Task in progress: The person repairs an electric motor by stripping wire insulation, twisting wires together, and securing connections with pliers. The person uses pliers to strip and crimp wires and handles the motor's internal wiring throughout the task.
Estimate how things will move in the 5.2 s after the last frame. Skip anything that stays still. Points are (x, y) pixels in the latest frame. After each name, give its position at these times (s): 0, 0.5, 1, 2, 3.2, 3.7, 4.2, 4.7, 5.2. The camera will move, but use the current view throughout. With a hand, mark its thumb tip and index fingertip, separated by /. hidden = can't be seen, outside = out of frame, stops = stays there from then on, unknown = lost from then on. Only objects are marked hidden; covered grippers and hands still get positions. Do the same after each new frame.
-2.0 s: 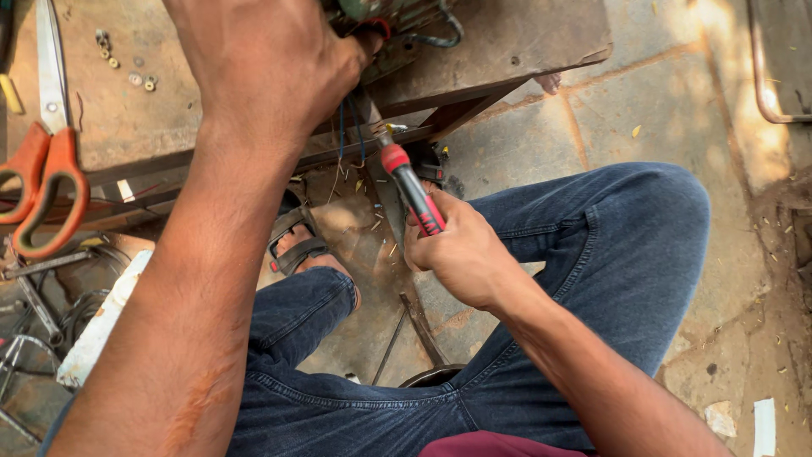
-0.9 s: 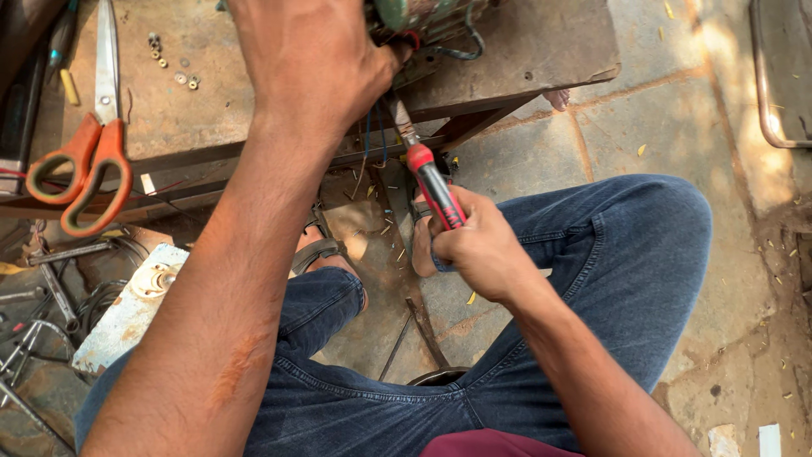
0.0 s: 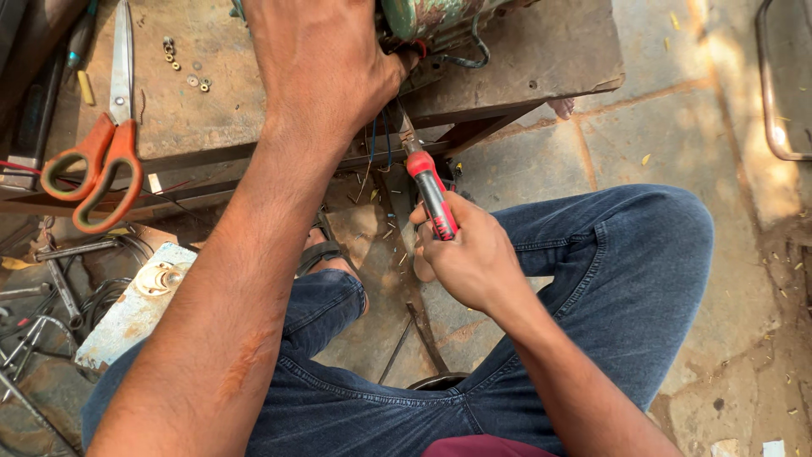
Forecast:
red-handled pliers: (421, 168) (414, 169) (513, 169) (555, 55) stops
bunch of blue, white and red motor wires: (378, 140) (378, 140) (378, 140) (411, 121) (421, 98) (416, 100) (392, 119) (385, 123) (395, 122)
left hand: (400, 47)/outside (374, 42)/(357, 46) (384, 62)/outside (407, 120)/(410, 62) (400, 77)/(394, 79) (389, 98)/(383, 69) (398, 152)/(376, 152) (375, 151)/(373, 167) (381, 152)/(389, 164)
right hand: (435, 247)/(426, 230) (453, 274)/(439, 251) (512, 245)/(483, 210) (437, 95)/(415, 108) (433, 87)/(421, 87) (466, 80)/(464, 92) (444, 97)/(445, 79) (456, 101)/(460, 94) (423, 174)/(424, 163)

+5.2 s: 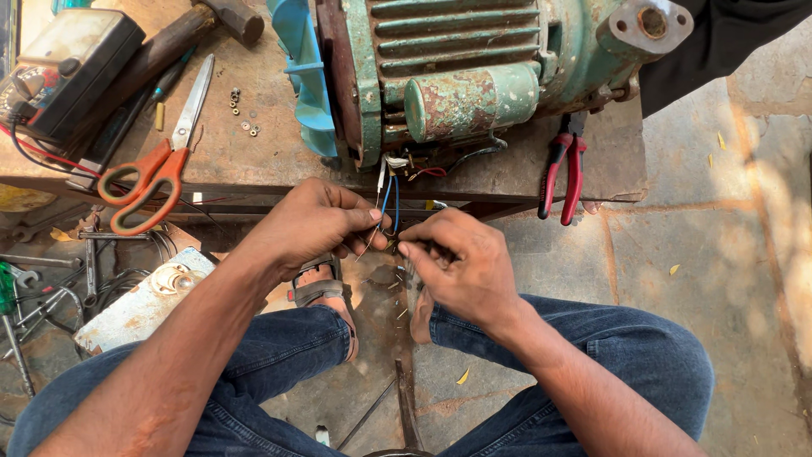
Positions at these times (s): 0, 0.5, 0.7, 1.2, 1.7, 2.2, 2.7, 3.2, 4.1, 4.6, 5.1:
left hand: (376, 216)/(382, 227) (394, 220)/(395, 231) (394, 218)/(394, 231) (396, 218)/(393, 236) (398, 218)/(395, 235) (377, 220)/(365, 228) (369, 214)/(360, 226) (369, 214)/(359, 225) (375, 208)/(370, 237) (367, 223)/(358, 247) (350, 172)/(335, 170)
right hand: (404, 248)/(408, 238) (391, 261)/(387, 260) (405, 256)/(404, 253) (417, 247)/(420, 243) (423, 250)/(419, 252) (402, 244)/(400, 243) (391, 208)/(396, 227) (403, 201)/(413, 227) (395, 235)/(392, 248) (390, 236)/(399, 224) (400, 240)/(406, 241)

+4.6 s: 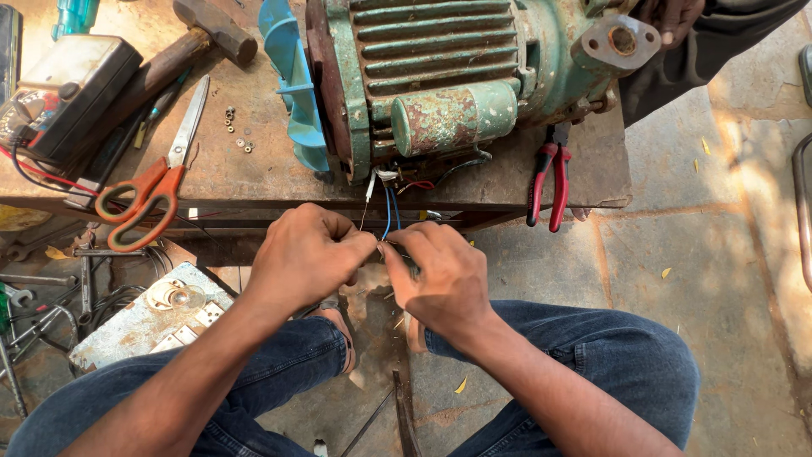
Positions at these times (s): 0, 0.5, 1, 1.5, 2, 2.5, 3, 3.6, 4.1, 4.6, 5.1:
bunch of blue, white and red motor wires: (388, 206) (384, 205) (385, 207) (390, 201) (383, 202) (388, 197) (392, 203) (395, 197) (400, 199) stops
left hand: (363, 237)/(355, 260) (346, 190)/(332, 187) (380, 207)/(381, 191) (384, 191)/(382, 172) (360, 218)/(375, 196) (382, 193)/(383, 177) (390, 199)/(385, 183) (381, 201)/(382, 184) (384, 191)/(379, 181) (370, 193)/(378, 182) (373, 187)/(377, 180)
right hand: (385, 249)/(393, 237) (395, 252)/(401, 253) (447, 214)/(454, 235) (387, 220)/(393, 220) (388, 226)/(391, 217) (386, 237)/(382, 220) (405, 208)/(401, 176) (418, 174)/(433, 175) (419, 175)/(435, 182) (421, 166)/(437, 174) (418, 171)/(424, 164)

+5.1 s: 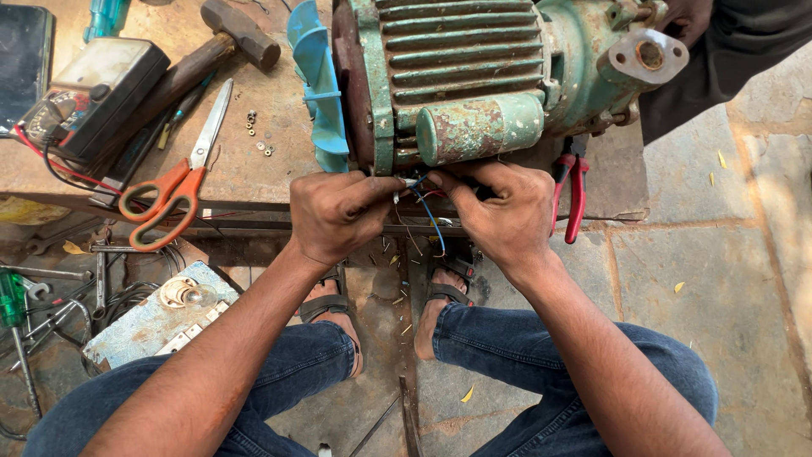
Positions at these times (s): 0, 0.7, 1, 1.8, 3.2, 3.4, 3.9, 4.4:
left hand: (392, 191)/(397, 185) (381, 204)/(394, 184) (403, 202)/(402, 187) (406, 194)/(406, 180) stops
right hand: (439, 177)/(445, 170) (438, 173)/(450, 181) (434, 177)/(447, 184) (432, 178)/(441, 176) (431, 202)/(432, 189) (442, 194)/(431, 176) (437, 190)/(452, 194) (434, 173)/(454, 186)

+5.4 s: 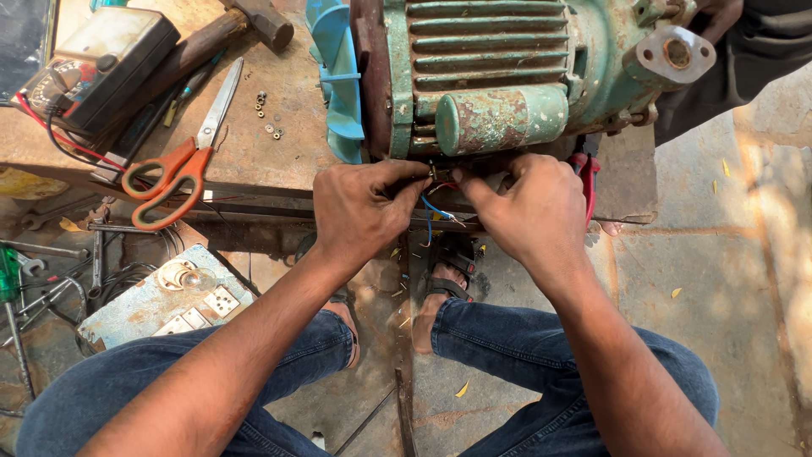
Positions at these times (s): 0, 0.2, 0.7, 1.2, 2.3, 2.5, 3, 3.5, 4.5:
bunch of blue, white and red motor wires: (431, 199) (432, 200) (430, 199) (426, 181) (432, 197) (434, 198) (431, 199) (429, 179) (432, 197)
left hand: (426, 178)/(423, 165) (425, 177)/(424, 165) (423, 176)/(420, 164) (417, 178)/(415, 165) (408, 194)/(433, 167) (410, 190)/(434, 165) (413, 193)/(431, 171) (422, 182)/(416, 176) (405, 194)/(428, 167)
right hand: (463, 172)/(497, 181) (463, 175)/(473, 180) (452, 186)/(467, 174) (428, 196)/(428, 177) (458, 173)/(460, 182) (470, 177)/(461, 185) (463, 181)/(451, 178) (427, 200)/(428, 177) (455, 176)/(464, 176)

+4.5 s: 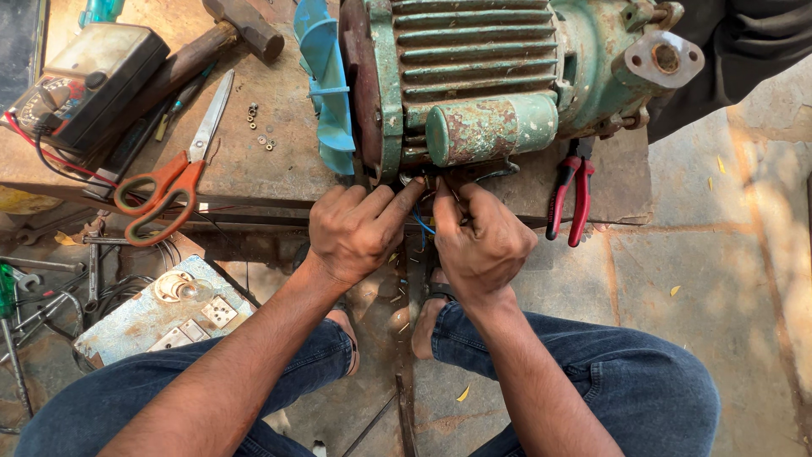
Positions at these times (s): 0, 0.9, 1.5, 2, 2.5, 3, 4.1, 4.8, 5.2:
red-handled pliers: (575, 175) (575, 175) (575, 175) (575, 175) (575, 175) (575, 175) (582, 178) (486, 319) (353, 292)
bunch of blue, white and red motor wires: (425, 206) (425, 208) (421, 208) (424, 209) (426, 208) (423, 209) (433, 206) (441, 219) (420, 212)
left hand: (398, 203)/(421, 176) (407, 201)/(422, 175) (416, 198)/(416, 187) (419, 195)/(416, 179) (421, 201)/(418, 189) (423, 197)/(421, 187) (411, 203)/(409, 190) (449, 318)/(413, 307) (374, 316)/(364, 285)
right hand: (447, 184)/(457, 184) (452, 178)/(468, 189) (440, 198)/(453, 192) (436, 194)/(444, 180) (440, 198)/(447, 185) (437, 201)/(445, 190) (553, 216)/(596, 197) (453, 348)/(503, 306) (419, 227)/(443, 201)

